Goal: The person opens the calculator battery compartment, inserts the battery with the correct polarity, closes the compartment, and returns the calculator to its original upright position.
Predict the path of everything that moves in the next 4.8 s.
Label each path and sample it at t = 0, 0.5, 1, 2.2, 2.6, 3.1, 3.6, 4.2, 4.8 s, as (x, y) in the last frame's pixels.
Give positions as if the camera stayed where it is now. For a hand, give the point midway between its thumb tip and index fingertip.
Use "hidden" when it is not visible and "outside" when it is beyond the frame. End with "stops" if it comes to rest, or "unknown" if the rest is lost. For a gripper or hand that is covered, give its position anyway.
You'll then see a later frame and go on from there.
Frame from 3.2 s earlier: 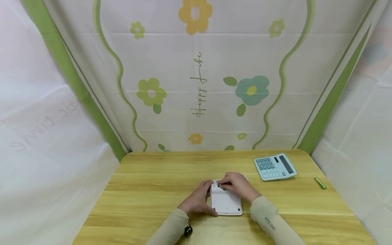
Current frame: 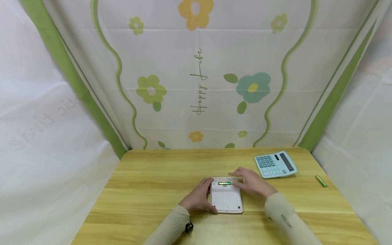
small pale battery cover: (245, 176) (245, 176) (245, 177) (239, 169) (237, 169) (236, 169) (235, 169) (230, 172) (224, 178)
right hand: (232, 180) (245, 173) (244, 177) (240, 171) (239, 172) (237, 171) (234, 172) (230, 174) (223, 181)

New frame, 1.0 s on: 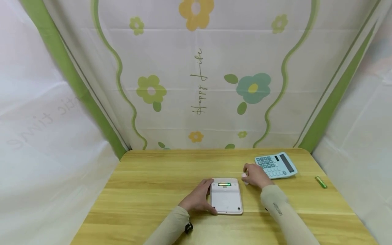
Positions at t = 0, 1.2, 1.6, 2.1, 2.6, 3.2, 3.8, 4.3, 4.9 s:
small pale battery cover: (245, 178) (239, 170) (237, 170) (236, 170) (235, 170) (230, 173) (224, 179) stops
right hand: (244, 178) (240, 171) (239, 173) (236, 171) (234, 172) (230, 175) (223, 182) (223, 186) (222, 187)

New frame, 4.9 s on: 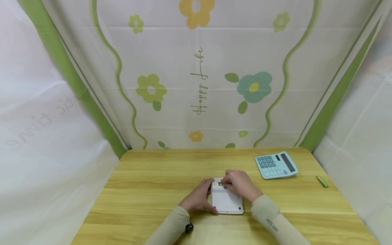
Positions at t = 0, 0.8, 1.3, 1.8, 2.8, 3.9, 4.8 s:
right hand: (223, 186) (223, 187) (223, 186) (224, 188) (225, 190) (226, 194) (234, 190)

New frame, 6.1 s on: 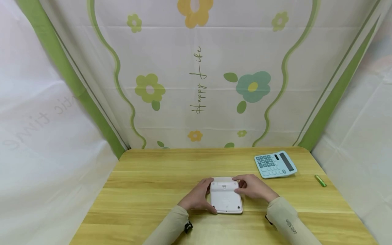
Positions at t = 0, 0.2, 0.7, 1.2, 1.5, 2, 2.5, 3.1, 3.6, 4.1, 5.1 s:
pale pink calculator: (226, 195) (226, 195) (226, 194) (225, 192) (224, 191) (223, 191) (224, 191) (222, 188) stops
left hand: (216, 196) (217, 196) (217, 196) (218, 196) (220, 195) (220, 194) (223, 192) (223, 187) (219, 179) (216, 182) (217, 178)
right hand: (234, 188) (235, 188) (234, 186) (231, 181) (228, 178) (224, 175) (223, 175) (224, 173) (225, 178) (222, 179) (219, 180)

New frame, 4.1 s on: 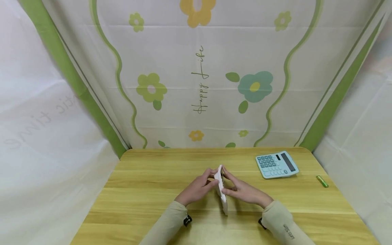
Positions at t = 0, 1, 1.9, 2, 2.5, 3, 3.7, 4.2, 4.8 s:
left hand: (218, 182) (218, 178) (212, 179) (211, 179) (209, 181) (207, 183) (206, 186) (205, 186) (206, 180)
right hand: (223, 179) (221, 180) (222, 192) (222, 194) (223, 195) stops

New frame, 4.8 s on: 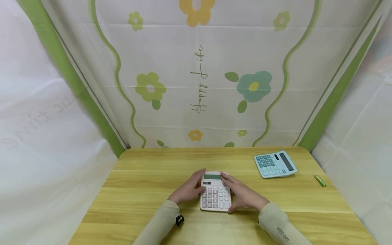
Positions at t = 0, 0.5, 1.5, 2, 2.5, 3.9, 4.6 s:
pale pink calculator: (216, 191) (215, 192) (219, 181) (226, 173) (237, 166) (243, 167) (244, 166)
left hand: (205, 180) (203, 180) (203, 181) (212, 177) (225, 172) (231, 173) (243, 171)
right hand: (224, 196) (228, 193) (234, 185) (236, 182) (245, 178) (252, 177) (283, 155)

